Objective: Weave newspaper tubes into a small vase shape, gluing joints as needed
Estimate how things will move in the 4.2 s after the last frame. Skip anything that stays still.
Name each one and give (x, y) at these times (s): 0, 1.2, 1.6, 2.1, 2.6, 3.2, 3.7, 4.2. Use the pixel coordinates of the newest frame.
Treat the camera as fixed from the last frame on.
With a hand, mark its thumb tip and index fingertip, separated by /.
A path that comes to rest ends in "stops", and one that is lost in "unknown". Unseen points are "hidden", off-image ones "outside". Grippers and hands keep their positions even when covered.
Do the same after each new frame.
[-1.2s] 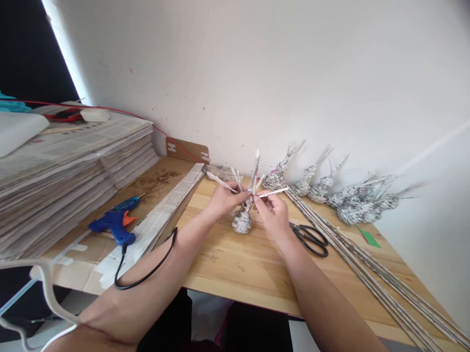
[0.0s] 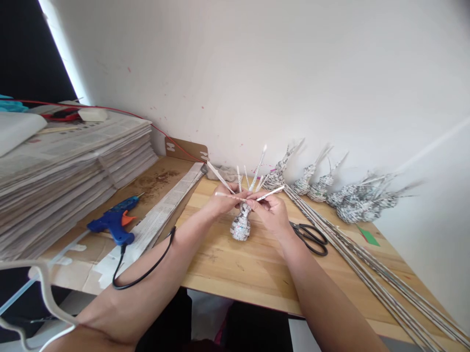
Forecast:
left hand: (253, 194)/(246, 198) (255, 203)/(254, 197) (254, 199)/(250, 191) (256, 198)/(249, 196) (257, 201)/(251, 197) (251, 185)/(251, 188) (256, 195)/(252, 194) (256, 192)/(248, 192)
right hand: (247, 201)/(249, 201) (254, 196)/(262, 197) (253, 197)/(256, 198) (254, 194)/(256, 198) (255, 193)/(254, 193) (255, 195)/(253, 198) (260, 191)/(259, 193) (265, 188)/(263, 191)

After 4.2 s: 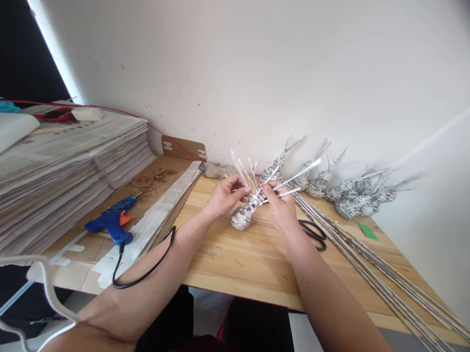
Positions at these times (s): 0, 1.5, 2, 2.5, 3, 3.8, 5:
small woven newspaper vase with protruding tubes: (245, 213) (245, 222) (243, 219) (246, 224) (247, 225) (244, 220) (243, 213)
left hand: (255, 189)/(247, 189) (259, 202)/(249, 199) (256, 199)/(244, 196) (257, 204)/(245, 199) (257, 203)/(245, 196) (254, 198)/(244, 186) (249, 192)/(249, 189)
right hand: (263, 185)/(261, 187) (257, 187)/(257, 192) (255, 189)/(257, 197) (255, 190)/(257, 201) (254, 190)/(255, 200) (275, 180)/(279, 174) (251, 190)/(251, 203)

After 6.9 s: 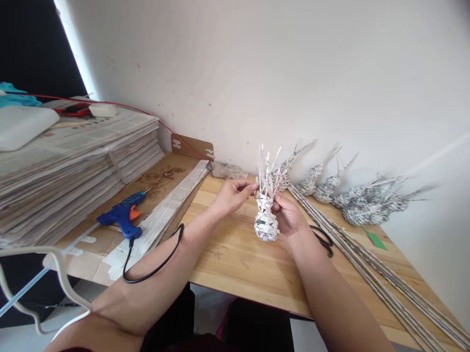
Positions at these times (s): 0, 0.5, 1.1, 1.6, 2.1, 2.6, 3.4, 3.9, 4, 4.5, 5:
small woven newspaper vase with protruding tubes: (266, 219) (260, 221) (256, 222) (255, 221) (258, 219) (258, 219) (256, 219) (253, 216) (253, 216) (254, 219) (261, 217)
left hand: (260, 186)/(258, 190) (260, 190)/(255, 190) (265, 190)/(259, 189) (260, 187)/(256, 189) (266, 196)/(259, 191) (265, 200)/(262, 195) (262, 193)/(258, 192) (259, 192)/(248, 172) (257, 191)/(257, 181) (257, 189)/(256, 193) (258, 192)/(260, 191)
right hand: (271, 190)/(272, 197) (266, 194)/(267, 199) (263, 196)/(264, 203) (263, 193)/(265, 202) (266, 190)/(268, 201) (267, 189)/(268, 202) (266, 189)/(268, 203) (265, 189)/(266, 201) (265, 190)/(265, 199) (265, 190)/(264, 200) (269, 189)/(270, 199)

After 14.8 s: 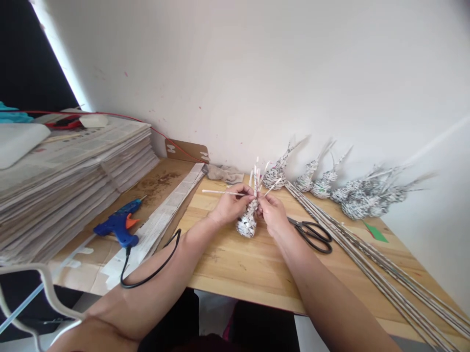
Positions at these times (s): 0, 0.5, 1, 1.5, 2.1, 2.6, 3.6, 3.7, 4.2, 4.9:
small woven newspaper vase with protruding tubes: (248, 219) (250, 217) (248, 220) (259, 225) (254, 226) (256, 219) (255, 223) (255, 222) (261, 222) (253, 213)
left hand: (256, 197)/(253, 197) (258, 195)/(250, 193) (254, 197)/(252, 196) (253, 205)/(250, 207) (252, 205)/(251, 204) (254, 194)/(251, 193) (256, 193)/(250, 195) (256, 195)/(250, 196) (257, 202)/(251, 200) (252, 192)/(251, 192)
right hand: (255, 191)/(260, 203) (256, 193)/(258, 199) (256, 193)/(257, 201) (256, 194)/(259, 199) (252, 198)/(253, 200) (258, 192)/(263, 196) (257, 194)/(259, 195) (257, 193)/(260, 196) (261, 190)/(264, 192) (267, 186)/(266, 184)

